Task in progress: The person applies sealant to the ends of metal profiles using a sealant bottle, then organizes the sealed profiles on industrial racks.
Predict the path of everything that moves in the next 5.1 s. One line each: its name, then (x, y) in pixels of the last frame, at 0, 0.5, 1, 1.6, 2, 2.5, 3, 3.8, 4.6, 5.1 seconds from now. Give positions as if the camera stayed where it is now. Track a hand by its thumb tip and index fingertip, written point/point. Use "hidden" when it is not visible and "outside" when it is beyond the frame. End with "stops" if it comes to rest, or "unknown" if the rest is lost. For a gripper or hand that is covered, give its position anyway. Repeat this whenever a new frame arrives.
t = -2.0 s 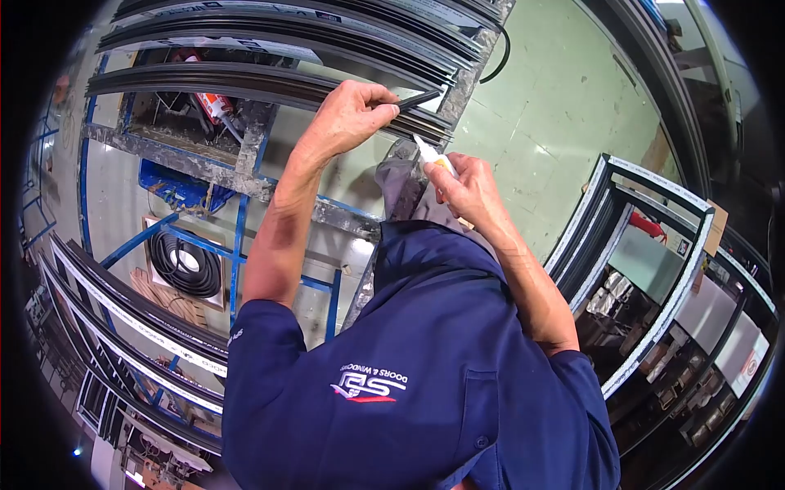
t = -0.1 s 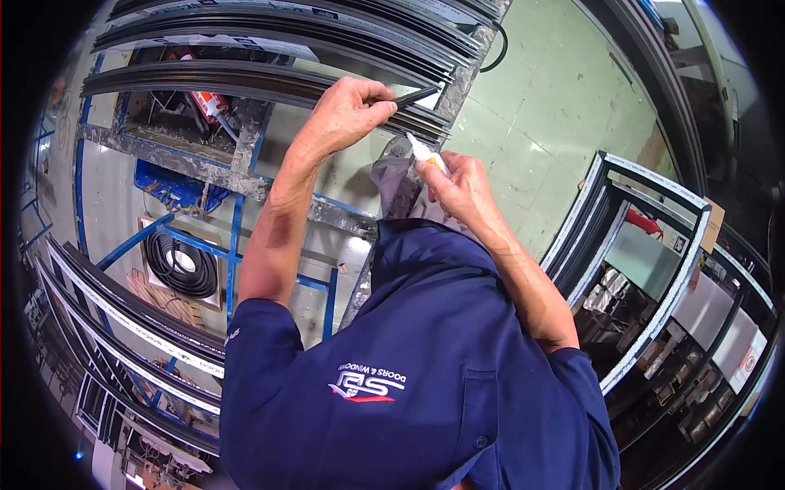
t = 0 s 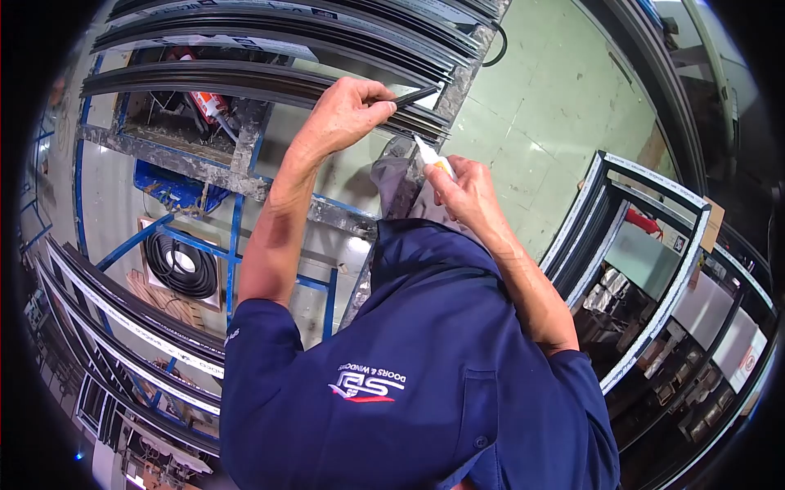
small white and orange sealant bottle: (435, 162) (442, 164) (425, 163) (431, 167) (442, 173) (450, 176) (453, 175) (476, 150) (464, 138) (464, 134)
black rubber gasket strip: hidden (413, 96) (412, 97) (411, 98) (412, 97) (413, 97) (412, 100) (427, 138) (423, 140) (415, 133)
right hand: (430, 169)/(437, 185) (436, 170)/(441, 189) (420, 169)/(427, 186) (425, 168)/(435, 191) (437, 172)/(443, 191) (446, 176)/(450, 195) (449, 175)/(451, 193) (456, 151)/(445, 143) (441, 146)/(445, 151) (442, 144)/(440, 140)

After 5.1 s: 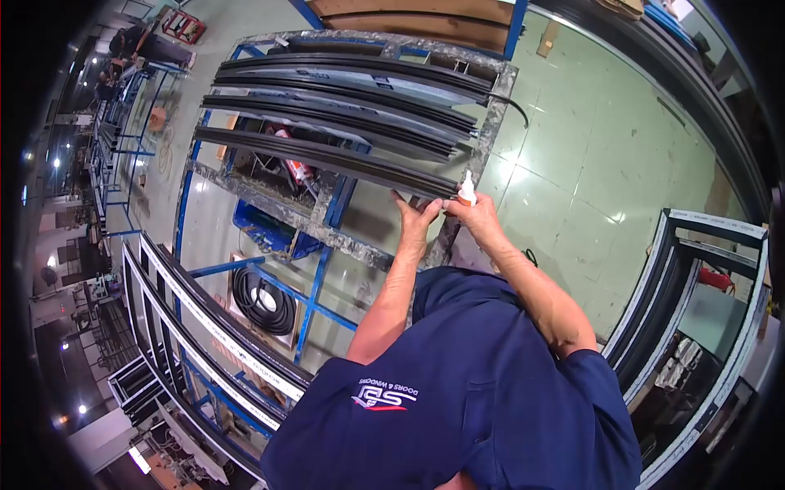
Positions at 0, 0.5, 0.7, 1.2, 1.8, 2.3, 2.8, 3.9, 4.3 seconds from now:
small white and orange sealant bottle: (467, 194) (468, 193) (468, 194) (476, 206) (465, 208) (467, 203) (470, 194) (470, 194) (560, 198)
left hand: (436, 199)/(397, 187) (409, 186)/(383, 184) (387, 181)/(376, 189) (426, 193)/(385, 177) (433, 194)/(387, 175) (433, 193)/(386, 173) (432, 193)/(387, 174) (437, 196)/(393, 177) (437, 194)/(387, 185)
right hand: (447, 202)/(451, 200) (446, 202)/(450, 193) (446, 201)/(452, 192) (460, 201)/(456, 196) (456, 200)/(450, 206) (453, 198)/(447, 199) (447, 197)/(445, 198) (447, 197)/(445, 198) (537, 192)/(528, 200)

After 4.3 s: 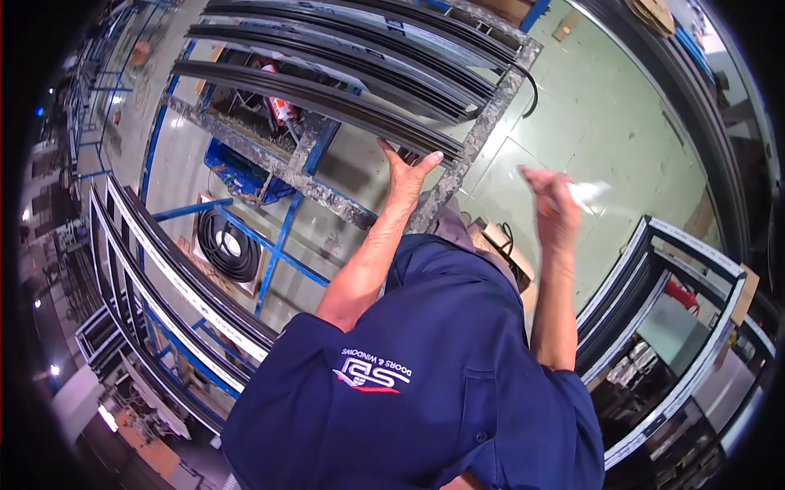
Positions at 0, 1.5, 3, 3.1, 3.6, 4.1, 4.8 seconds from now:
small white and orange sealant bottle: (579, 194) hidden (475, 163) stops
left hand: (440, 157)/(381, 138) (444, 157)/(378, 136) (408, 142)/(376, 137) (408, 141)/(375, 138) (391, 130)/(376, 135) (323, 109)/(356, 107) (305, 94)/(333, 96)

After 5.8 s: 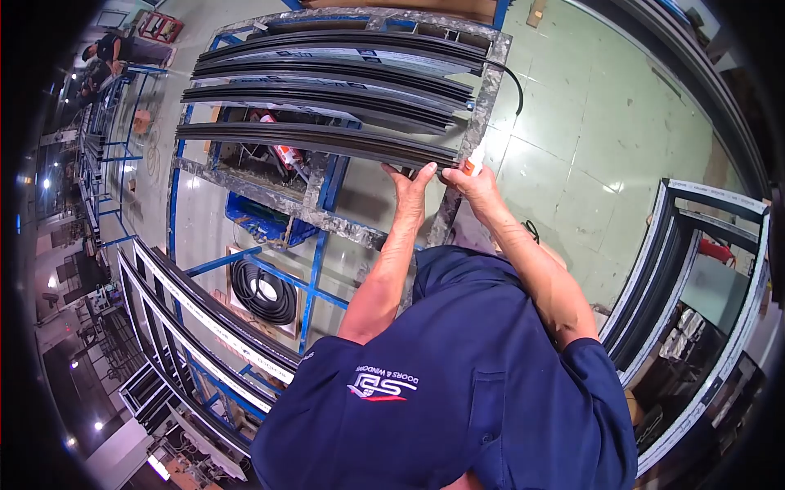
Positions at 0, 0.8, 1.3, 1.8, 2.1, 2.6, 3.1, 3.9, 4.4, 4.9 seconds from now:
small white and orange sealant bottle: (471, 165) (477, 202) (463, 209) (454, 227) (484, 219) (512, 220) (524, 229) (535, 202) (571, 110) (581, 50)
left hand: (435, 169)/(389, 154) (439, 169)/(386, 157) (437, 168)/(386, 161) (437, 168)/(384, 164) (438, 168)/(386, 162) (437, 168)/(383, 164) (438, 168)/(383, 163) (403, 178)/(390, 171) (354, 170)/(370, 177) (571, 59)/(571, 52)
right hand: (446, 171)/(457, 174) (455, 209)/(460, 213) (438, 217)/(438, 210) (431, 236)/(431, 223) (460, 222)/(459, 217) (490, 219)/(488, 216) (504, 226)/(500, 225) (515, 197)/(511, 197) (555, 101)/(548, 105) (570, 45)/(551, 41)

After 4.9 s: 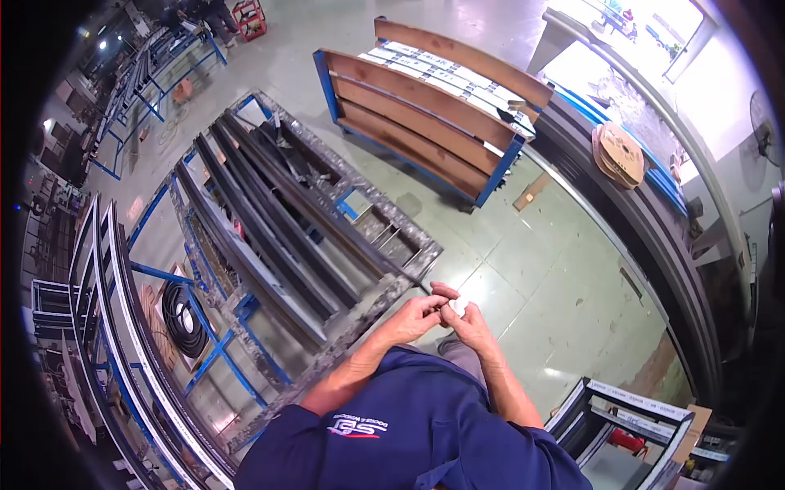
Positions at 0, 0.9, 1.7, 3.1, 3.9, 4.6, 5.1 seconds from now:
small white and orange sealant bottle: (459, 310) (547, 178) (455, 96) (318, 180) hidden hidden hidden
black grooved metal profile: (231, 260) (231, 260) (231, 260) (214, 211) (210, 195) hidden hidden
black metal profile with white protective film: hidden (442, 84) (442, 84) (442, 84) (442, 84) (442, 84) (414, 83)
left hand: (443, 316)/(452, 306) (437, 206)/(421, 199) (369, 205)/(351, 214) (216, 188)/(207, 216) (211, 187)/(218, 203) (296, 82)/(283, 85) (348, 72)/(336, 77)
right hand: (444, 306)/(438, 291) (545, 180)/(537, 177) (456, 94)/(449, 97) (315, 173)/(316, 178) (314, 149)/(310, 154) (414, 92)/(416, 81) (418, 77)/(422, 65)

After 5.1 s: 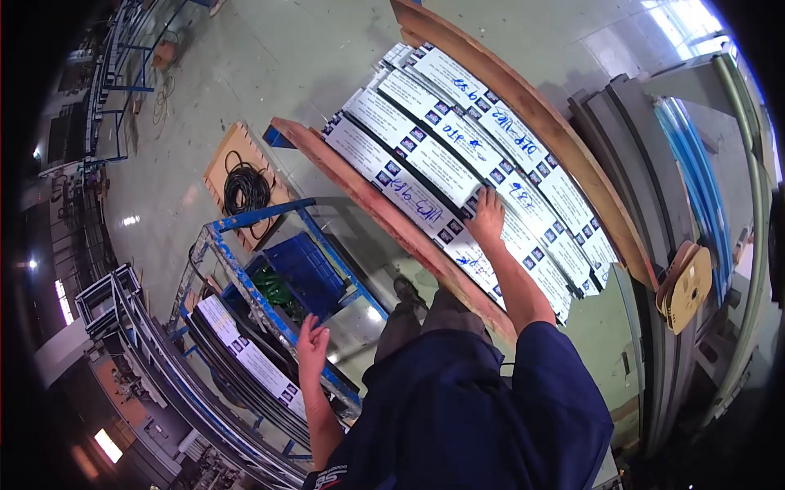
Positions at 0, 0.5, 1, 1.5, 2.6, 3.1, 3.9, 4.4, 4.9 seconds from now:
black metal profile with white protective film: (464, 187) (453, 172) (447, 174) (424, 206) (235, 457) (218, 481) (262, 423) (269, 427) (260, 409)
left hand: (326, 331)/(310, 314) (359, 331)/(342, 312) (366, 331)/(348, 312) (442, 285)/(419, 247) unknown
right hand: (467, 219)/(482, 187) (470, 219)/(481, 180) (470, 224)/(478, 183) (492, 255)/(498, 204) unknown

